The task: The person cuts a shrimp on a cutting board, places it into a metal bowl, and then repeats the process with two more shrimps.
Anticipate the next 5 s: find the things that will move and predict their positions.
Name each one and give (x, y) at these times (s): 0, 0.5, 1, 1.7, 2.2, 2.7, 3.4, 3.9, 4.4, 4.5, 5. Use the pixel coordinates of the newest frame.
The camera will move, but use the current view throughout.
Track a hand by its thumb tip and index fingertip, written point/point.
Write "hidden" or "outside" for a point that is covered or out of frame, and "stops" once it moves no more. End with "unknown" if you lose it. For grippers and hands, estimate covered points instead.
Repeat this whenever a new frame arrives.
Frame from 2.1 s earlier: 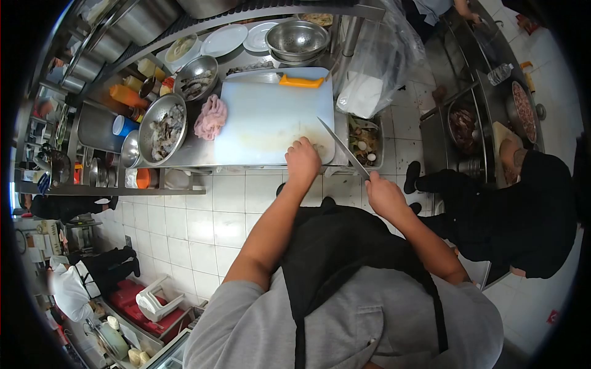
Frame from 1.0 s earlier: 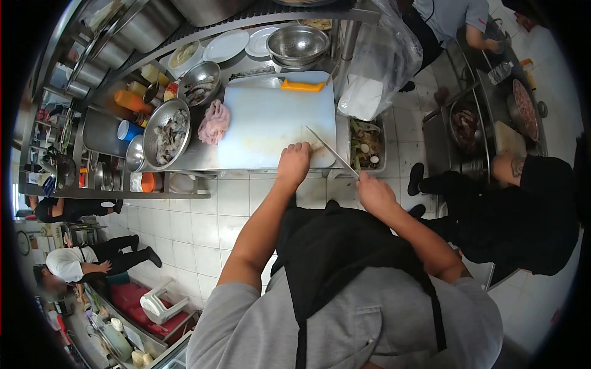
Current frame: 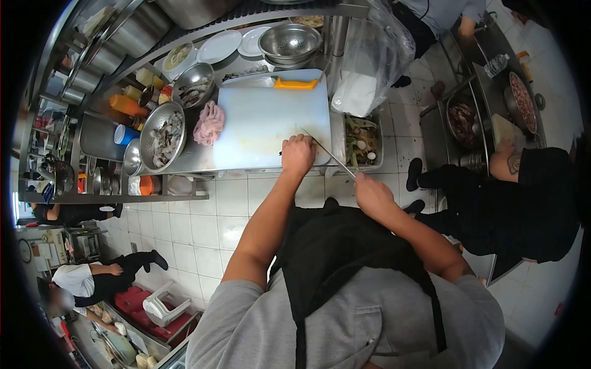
steel chef's knife: (332, 156) (333, 155) (328, 158) (331, 160) (332, 157) (327, 162) (331, 152) (323, 160) (333, 149) (334, 149) (319, 158)
left hand: (313, 146)/(309, 143) (313, 146)/(308, 143) (310, 149)/(305, 147) (310, 147)/(305, 147) (307, 153)/(301, 148) (306, 151)/(303, 148) (307, 152)/(303, 147) (304, 156)/(299, 153) (309, 150)/(302, 149) (308, 150)/(302, 150) (303, 156)/(298, 152)
right hand: (362, 187)/(363, 184) (357, 185)/(363, 184) (354, 185)/(359, 183) (357, 188)/(361, 185) (358, 186)/(363, 185) (357, 189)/(360, 186) (357, 182)/(363, 181) (351, 185)/(358, 183) (360, 175)/(365, 174) (361, 177)/(365, 175) (349, 182)/(354, 180)

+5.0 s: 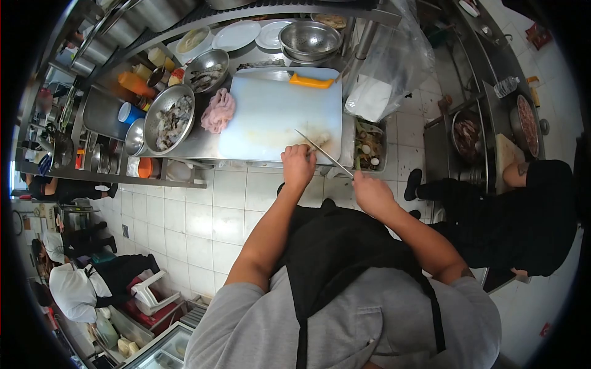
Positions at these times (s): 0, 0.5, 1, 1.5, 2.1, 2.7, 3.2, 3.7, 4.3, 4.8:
steel chef's knife: (329, 157) (333, 163) (333, 164) (341, 152) (327, 157) (326, 162) (330, 166) (326, 164) (328, 166) (352, 153)
raw shrimp: (308, 148) (311, 146) (314, 144) (316, 142) (307, 150) hidden hidden hidden hidden (319, 140)
right hand: (356, 184)/(361, 182) (360, 189)/(364, 187) (358, 192)/(364, 190) (367, 182)/(371, 181) (353, 186)/(359, 184) (352, 191)/(356, 189) (354, 194)/(360, 191) (350, 193)/(356, 191) (353, 194)/(359, 192) (369, 186)/(375, 186)

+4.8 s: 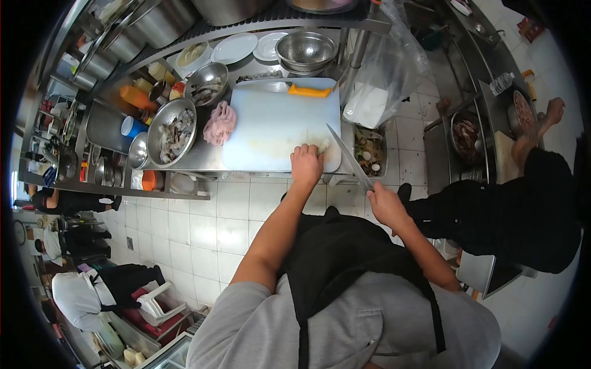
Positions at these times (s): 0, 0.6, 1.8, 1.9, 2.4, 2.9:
steel chef's knife: (352, 161) (341, 162) stops
left hand: (320, 156)/(315, 150) (313, 153)/(313, 147) (314, 151)/(309, 150) (313, 152)/(308, 149) (303, 157)/(301, 150) (308, 155)/(305, 147)

